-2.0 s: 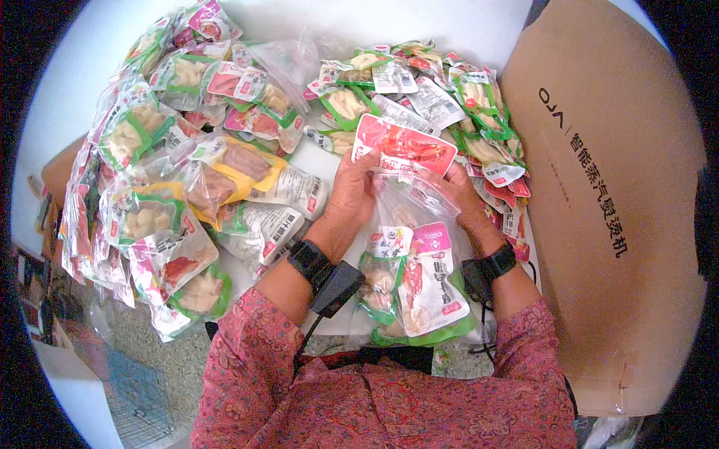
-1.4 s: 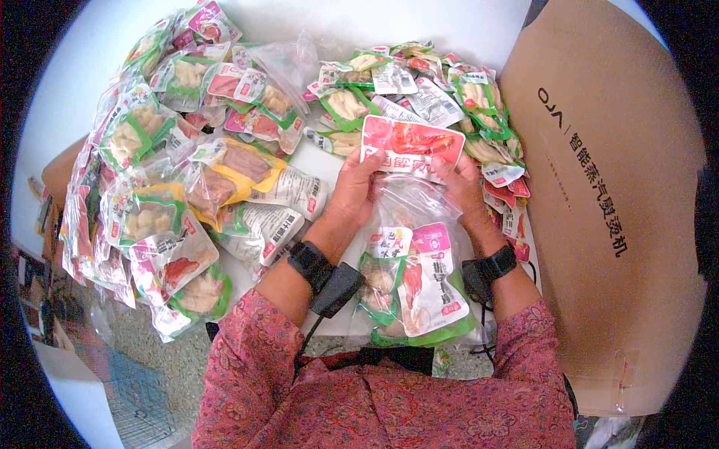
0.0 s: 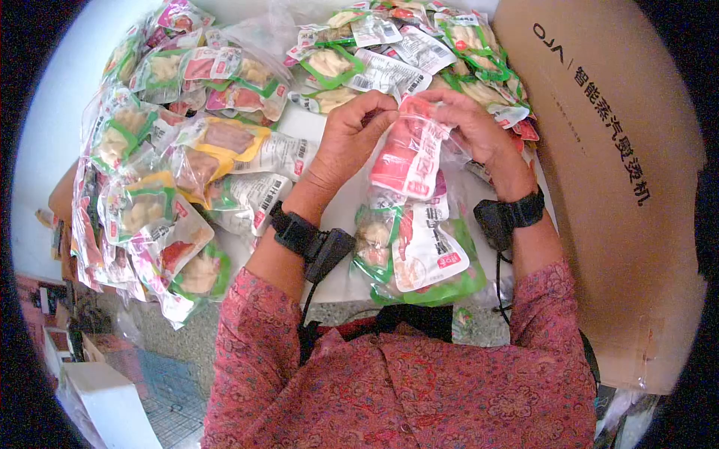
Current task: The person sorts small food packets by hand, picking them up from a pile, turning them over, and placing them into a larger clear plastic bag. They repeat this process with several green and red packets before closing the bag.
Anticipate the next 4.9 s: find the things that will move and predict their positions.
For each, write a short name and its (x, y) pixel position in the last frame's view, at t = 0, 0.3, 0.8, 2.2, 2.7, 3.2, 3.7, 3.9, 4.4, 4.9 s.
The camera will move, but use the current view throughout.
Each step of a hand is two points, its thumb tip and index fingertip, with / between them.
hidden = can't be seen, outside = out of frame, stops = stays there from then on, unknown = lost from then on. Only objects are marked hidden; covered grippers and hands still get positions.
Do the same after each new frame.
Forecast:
clear plastic zip bag: (421, 211) (414, 212) (426, 212) (409, 221) (411, 215) (425, 207) stops
red and white food packet: (410, 148) (391, 238) stops
pink and white food packet: hidden hidden (481, 158) hidden (439, 117) (396, 69) (397, 86) (392, 90) (372, 77) (389, 83)
left hand: (394, 117)/(393, 113) (392, 113)/(390, 111) (390, 119)/(388, 122) (385, 120)/(392, 124) (385, 109)/(377, 97) (370, 102)/(377, 99) (394, 114)/(392, 105) (394, 117)/(391, 110) (387, 111)/(385, 102) (386, 112)/(393, 107)
right hand: (431, 104)/(417, 99) (413, 149)/(398, 150) (461, 101)/(454, 95) (467, 180)/(445, 147) (440, 102)/(437, 101) (439, 30)/(416, 30) (400, 75)/(389, 70) (392, 83)/(383, 82) (388, 93)/(375, 86) (401, 73)/(386, 78)

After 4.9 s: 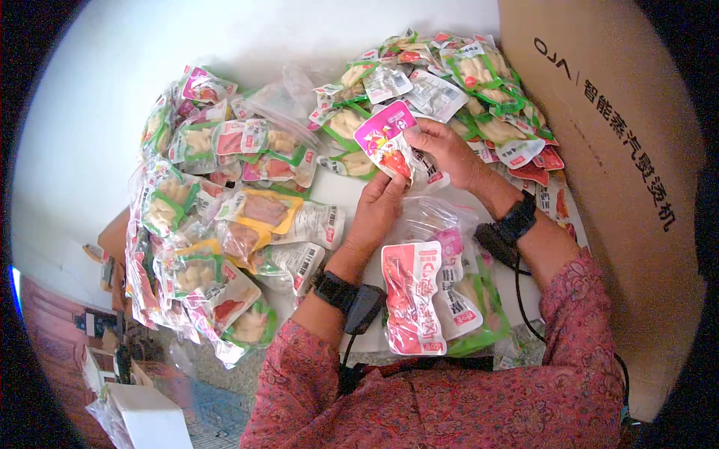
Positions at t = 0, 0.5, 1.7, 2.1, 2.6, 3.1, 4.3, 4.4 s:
pink and white food packet: (399, 147) (401, 149) (396, 159) (391, 160) (378, 143) (423, 151) stops
left hand: (401, 175)/(409, 167) (403, 179)/(411, 177) (378, 168)/(386, 161) (366, 165)/(375, 156) (365, 166)/(374, 164) (400, 176)/(408, 172) (400, 177)/(403, 161) (400, 175)/(405, 160)
right hand: (408, 135)/(396, 140) (409, 132)/(401, 143) (414, 128)/(404, 143) (409, 149)/(405, 148) (408, 130)/(395, 132) (422, 123)/(417, 124) (429, 113)/(420, 117) (429, 114)/(418, 117)

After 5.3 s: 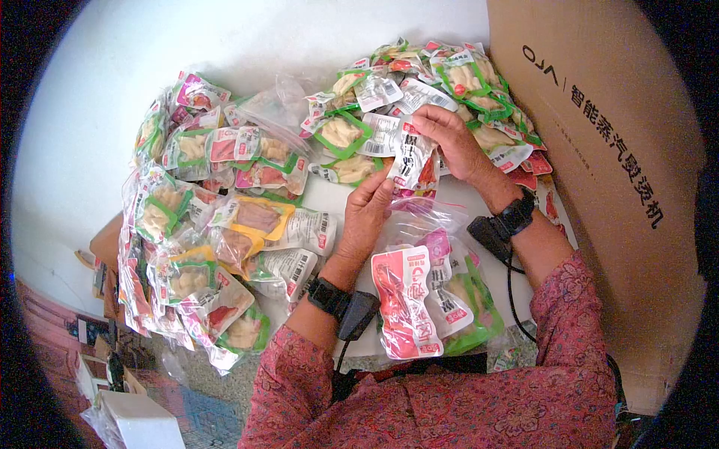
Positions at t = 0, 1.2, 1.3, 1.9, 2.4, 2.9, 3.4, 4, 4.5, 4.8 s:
pink and white food packet: (415, 155) (414, 156) (414, 156) (413, 157) (413, 157) (406, 155) (397, 152) (395, 152) (391, 150) (389, 147)
left hand: (391, 183)/(396, 169) (392, 182)/(396, 167) (392, 182)/(396, 167) (391, 182)/(397, 167) (392, 182)/(398, 166) (398, 183)/(399, 171) (396, 187)/(406, 188) (392, 190)/(401, 183) (378, 178)/(388, 177) (359, 171)/(376, 175)

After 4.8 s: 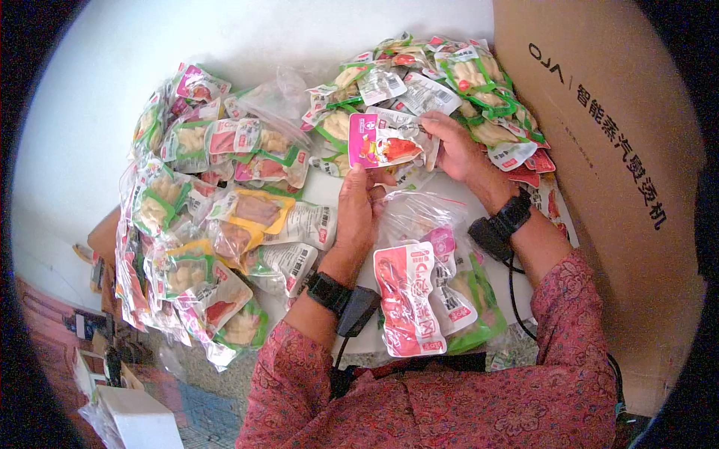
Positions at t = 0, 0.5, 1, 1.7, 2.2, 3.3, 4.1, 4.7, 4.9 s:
pink and white food packet: (392, 140) (379, 153) (386, 151) (388, 154) (389, 154) (380, 152) (398, 150) (435, 117) (422, 133)
left hand: (362, 165)/(379, 169) (382, 170)/(390, 174) (378, 170)/(390, 170) (393, 176)/(392, 167) (396, 178)/(394, 164) (373, 168)/(387, 163) (363, 161)/(406, 166) (408, 180)/(405, 173) (422, 200)/(420, 191)
right hand: (426, 122)/(419, 121) (406, 142)/(404, 144) (407, 148)/(400, 150) (407, 149)/(410, 153) (406, 149)/(411, 153) (396, 146)/(396, 149) (412, 118)/(407, 117) (447, 90)/(451, 79) (433, 113)/(422, 93)

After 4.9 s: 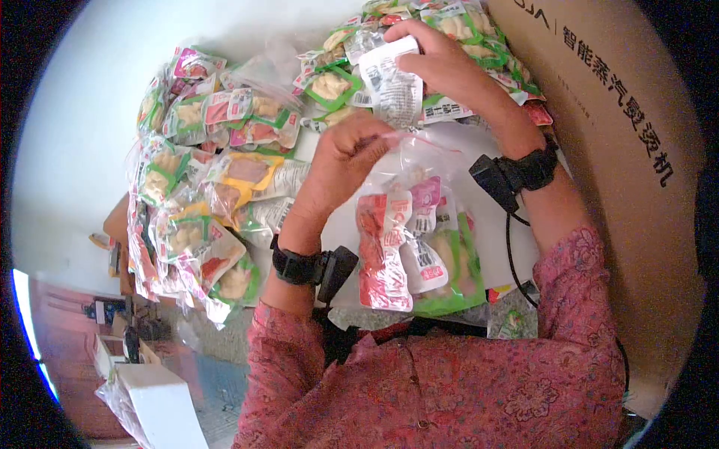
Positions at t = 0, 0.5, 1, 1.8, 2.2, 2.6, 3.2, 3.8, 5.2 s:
clear plastic zip bag: (416, 222) (412, 205) (416, 213) (408, 219) (406, 210) (425, 228) (425, 213) stops
pink and white food packet: (393, 82) (403, 116) (396, 125) (424, 238) (419, 209) stops
pink and white food packet: (380, 79) (380, 79) (380, 79) (380, 79) (380, 79) (380, 79) (353, 93) (357, 113) (359, 106)
left hand: (393, 146)/(390, 137) (371, 103)/(376, 103) (373, 104)/(372, 103) (377, 100)/(371, 107) (376, 107)/(382, 119) (414, 165)/(415, 170) (367, 124)/(383, 131) (380, 131)/(386, 133) (349, 117)/(375, 123)
right hand: (402, 61)/(391, 43) (404, 79)/(379, 61) (400, 79)/(379, 64) (411, 208)/(404, 191) (399, 111)/(397, 121) (417, 76)/(415, 75) (393, 111)/(378, 79) (395, 118)/(382, 99) (412, 110)/(409, 108)

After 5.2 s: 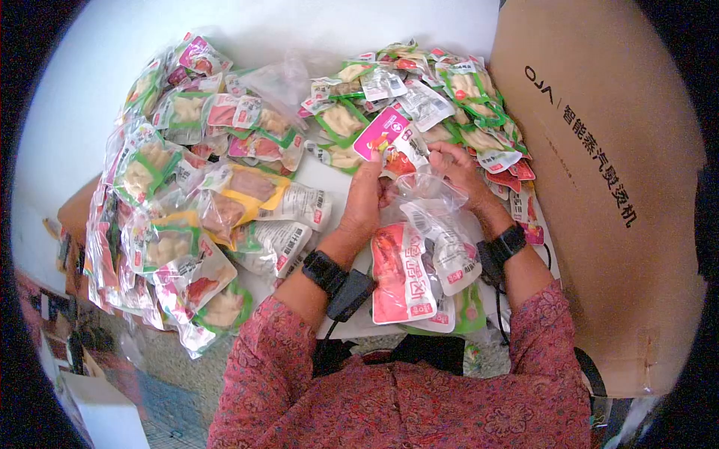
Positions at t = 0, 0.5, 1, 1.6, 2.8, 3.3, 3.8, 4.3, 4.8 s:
pink and white food packet: (392, 144) (391, 141) (391, 140) (391, 140) (396, 142) (396, 143) (396, 141) (389, 159) (395, 148)
left hand: (375, 152)/(394, 162) (397, 168)/(404, 165) (395, 167)/(401, 167) (394, 165)/(402, 165) (383, 156)/(396, 172) (403, 167)/(407, 175) (386, 159)/(396, 171) (393, 159)/(403, 169) (393, 161)/(400, 173)
right hand: (432, 156)/(423, 153) (434, 154)/(427, 151) (433, 154)/(425, 153) (434, 153)/(423, 151) (430, 159)/(424, 152) (436, 152)/(428, 141) (429, 164)/(427, 143) (425, 180)/(404, 152) (426, 158)/(419, 147)

